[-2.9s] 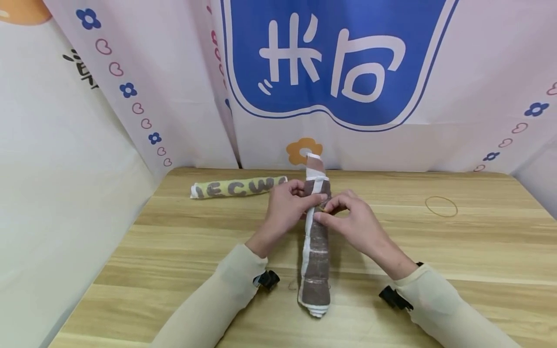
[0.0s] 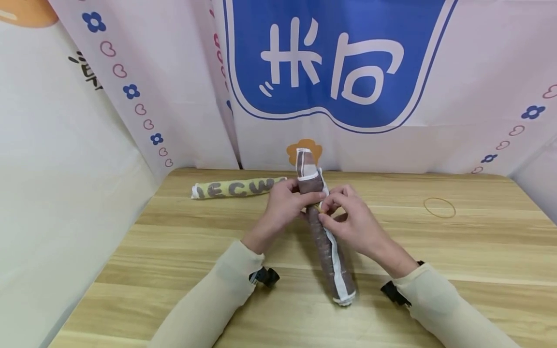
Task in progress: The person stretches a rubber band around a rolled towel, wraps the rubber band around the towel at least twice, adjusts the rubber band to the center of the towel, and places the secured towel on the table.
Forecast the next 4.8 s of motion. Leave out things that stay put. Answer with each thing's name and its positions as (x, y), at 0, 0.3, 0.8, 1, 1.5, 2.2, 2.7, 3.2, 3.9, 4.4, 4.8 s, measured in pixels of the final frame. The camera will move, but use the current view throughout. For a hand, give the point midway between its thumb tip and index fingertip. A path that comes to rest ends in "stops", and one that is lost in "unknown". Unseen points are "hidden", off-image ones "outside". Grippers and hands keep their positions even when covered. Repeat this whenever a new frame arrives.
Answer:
brown rolled towel with white trim: (324, 226) (323, 228) (325, 217) (325, 217) (326, 218) (328, 214) (323, 213) (319, 215) (318, 207) (323, 206) (317, 203)
yellow rubber band: (319, 207) (320, 206) (321, 205) (318, 208) (319, 210) (324, 203) (320, 205) (315, 210) (321, 204) (329, 201) (317, 207)

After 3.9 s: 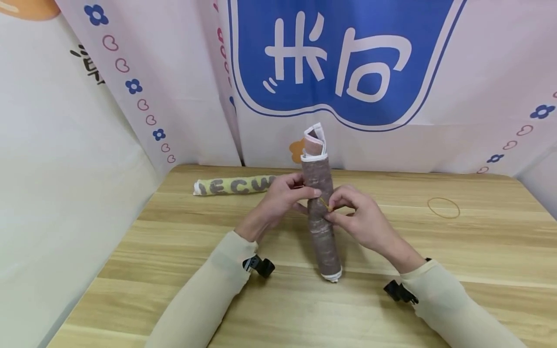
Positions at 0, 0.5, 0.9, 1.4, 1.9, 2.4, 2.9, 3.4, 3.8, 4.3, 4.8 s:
yellow rubber band: (324, 203) (332, 200) (320, 206) (315, 209) (323, 206) (320, 203) (311, 212) (323, 202) (328, 203) (317, 208) (322, 207)
right hand: (321, 212) (320, 207) (317, 216) (318, 225) (319, 212) (316, 213) (309, 225) (318, 210) (317, 210) (313, 222) (320, 213)

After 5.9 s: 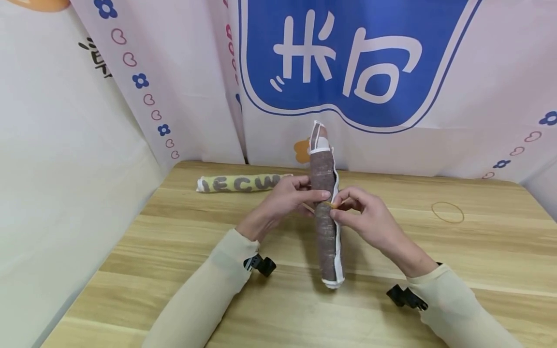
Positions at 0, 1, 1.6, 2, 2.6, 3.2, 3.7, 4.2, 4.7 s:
brown rolled towel with white trim: (325, 205) (324, 205) (331, 193) (338, 192) (342, 190) (351, 195) (351, 199) stops
yellow rubber band: (328, 203) (331, 196) (335, 192) (338, 192) (343, 190) (352, 196) stops
left hand: (319, 191) (315, 192) (316, 180) (318, 182) (312, 180) (299, 176) (303, 194) stops
right hand: (325, 209) (331, 200) (329, 196) (333, 195) (337, 194) (345, 197) stops

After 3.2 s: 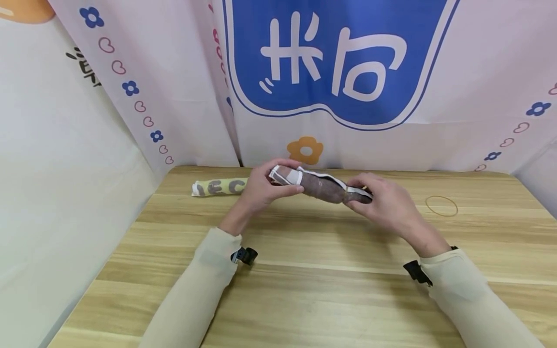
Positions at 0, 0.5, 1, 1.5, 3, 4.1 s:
brown rolled towel with white trim: (344, 193) (345, 197) (346, 199) (347, 197) (393, 171) (430, 167)
yellow rubber band: (345, 194) (346, 197) (347, 198) (349, 196) (394, 171) (430, 167)
left hand: (292, 177) (297, 194) (299, 199) (301, 196) (261, 176) (236, 178)
right hand: (339, 195) (343, 198) (342, 199) (343, 195) (387, 173) (421, 167)

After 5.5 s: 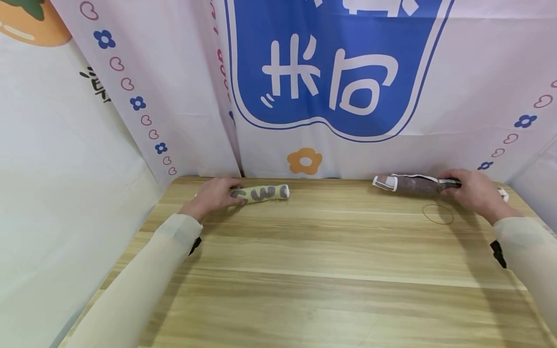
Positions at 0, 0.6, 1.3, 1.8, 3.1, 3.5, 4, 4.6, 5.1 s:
right hand: (431, 185) (430, 187) (430, 187) (431, 186) (432, 189) (430, 199) (439, 208) (450, 212) (442, 214)

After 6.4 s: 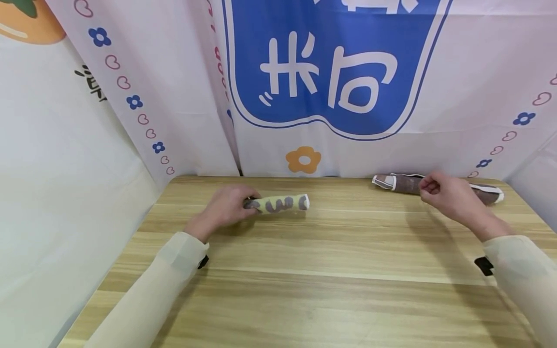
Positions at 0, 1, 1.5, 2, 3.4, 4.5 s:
yellow rolled towel with gray letters: (259, 206) (265, 225) (266, 224) (266, 224) (283, 219) (295, 224)
yellow rubber band: (420, 203) (394, 204) (383, 202) (376, 204) (352, 206) (348, 203)
left hand: (252, 206) (263, 224) (277, 223) (281, 224) (300, 213) (315, 219)
right hand: (412, 190) (385, 194) (383, 192) (377, 195) (350, 192) (346, 187)

